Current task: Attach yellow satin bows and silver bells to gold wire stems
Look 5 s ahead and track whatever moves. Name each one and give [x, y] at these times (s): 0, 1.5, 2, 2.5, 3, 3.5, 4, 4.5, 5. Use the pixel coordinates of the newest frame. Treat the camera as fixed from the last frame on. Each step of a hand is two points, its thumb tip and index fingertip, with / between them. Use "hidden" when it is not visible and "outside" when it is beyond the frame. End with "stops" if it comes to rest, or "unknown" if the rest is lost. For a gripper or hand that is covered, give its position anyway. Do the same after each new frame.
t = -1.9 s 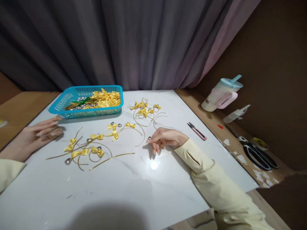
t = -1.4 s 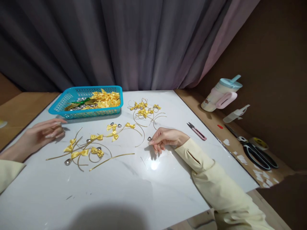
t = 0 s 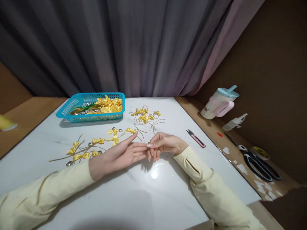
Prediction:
thin sewing needle with fine thread: [147, 146] [118, 126] [153, 113] [139, 129] hidden hidden hidden [141, 169] [141, 169]
left hand: [140, 136]/[152, 146] [134, 174]/[131, 197] [93, 179]/[82, 199] [57, 197]/[55, 204] [140, 135]/[142, 149] [142, 145]/[138, 156] [143, 151]/[139, 165] [142, 146]/[145, 156] [144, 151]/[143, 155]
right hand: [149, 147]/[151, 155] [124, 121]/[119, 127] [155, 110]/[155, 113] [145, 125]/[141, 130] [131, 134]/[139, 116] [141, 152]/[142, 147] [136, 160]/[144, 160] [141, 156]/[154, 154] [138, 152]/[140, 159]

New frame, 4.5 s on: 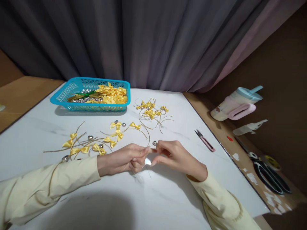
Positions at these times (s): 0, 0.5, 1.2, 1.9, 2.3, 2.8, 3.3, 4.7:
left hand: [151, 148]/[153, 159] [153, 154]/[152, 158] [148, 148]/[146, 155] [148, 146]/[146, 155] [149, 146]/[147, 148] [151, 149]/[146, 157] [150, 148]/[148, 156] [149, 151]/[150, 157]
right hand: [150, 160]/[164, 157] [145, 155]/[147, 162] [149, 150]/[154, 164] [145, 156]/[153, 157] [143, 155]/[149, 161] [149, 151]/[153, 160] [148, 144]/[153, 160] [150, 148]/[152, 158]

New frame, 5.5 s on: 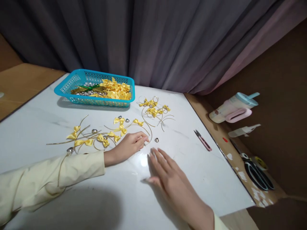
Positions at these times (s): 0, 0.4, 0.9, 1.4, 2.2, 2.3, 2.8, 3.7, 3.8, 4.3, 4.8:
thin sewing needle with fine thread: [153, 168] [153, 168] [153, 168] [158, 186] [169, 224] [172, 227] [171, 167] [161, 161] [158, 151] [152, 152] [156, 149]
left hand: [149, 138]/[148, 144] [148, 140]/[148, 145] [149, 144]/[149, 148] [150, 146]/[149, 150] [151, 147]/[150, 151] [152, 147]/[151, 151] [160, 164]/[155, 178] [152, 146]/[155, 152] [150, 143]/[151, 150] [148, 145]/[149, 151] [150, 150]/[150, 156]
right hand: [148, 175]/[150, 154] [163, 207]/[153, 188] [191, 220]/outside [155, 229]/[154, 195] outside/[173, 229] outside [172, 172]/[166, 173] [163, 159]/[161, 163] [162, 148]/[160, 155] [155, 151]/[152, 152] [158, 146]/[159, 153]

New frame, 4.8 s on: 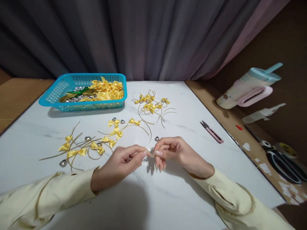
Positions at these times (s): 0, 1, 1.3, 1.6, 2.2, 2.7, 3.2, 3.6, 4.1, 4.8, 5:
thin sewing needle with fine thread: [153, 153] hidden hidden hidden [151, 156] hidden hidden hidden [153, 153] [152, 160] [151, 159]
left hand: [147, 154]/[149, 160] [151, 152]/[144, 165] [150, 151]/[144, 163] [150, 154]/[147, 164] [152, 159]/[148, 167] [154, 170]/[149, 171] [151, 165]/[146, 173] [151, 165]/[147, 175] [151, 159]/[148, 166] stops
right hand: [154, 150]/[157, 157] [148, 163]/[150, 162] [152, 158]/[149, 167] [151, 152]/[153, 169] [152, 150]/[154, 163] [149, 156]/[156, 170] [147, 157]/[156, 174] [147, 158]/[156, 173] [157, 153]/[153, 155] [152, 159]/[154, 164] [150, 157]/[154, 164]

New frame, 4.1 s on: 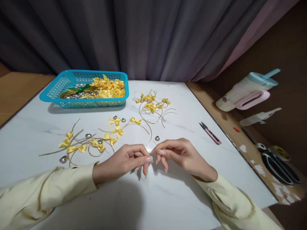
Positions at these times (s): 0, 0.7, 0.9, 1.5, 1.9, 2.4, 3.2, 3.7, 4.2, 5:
thin sewing needle with fine thread: [153, 152] [152, 158] [151, 157] [151, 157] [151, 157] [151, 156] stops
right hand: [158, 152]/[154, 154] [153, 158]/[155, 162] [151, 156]/[155, 162] [151, 155]/[153, 162] [151, 155]/[153, 162] [153, 154]/[152, 159] [156, 151]/[152, 157] stops

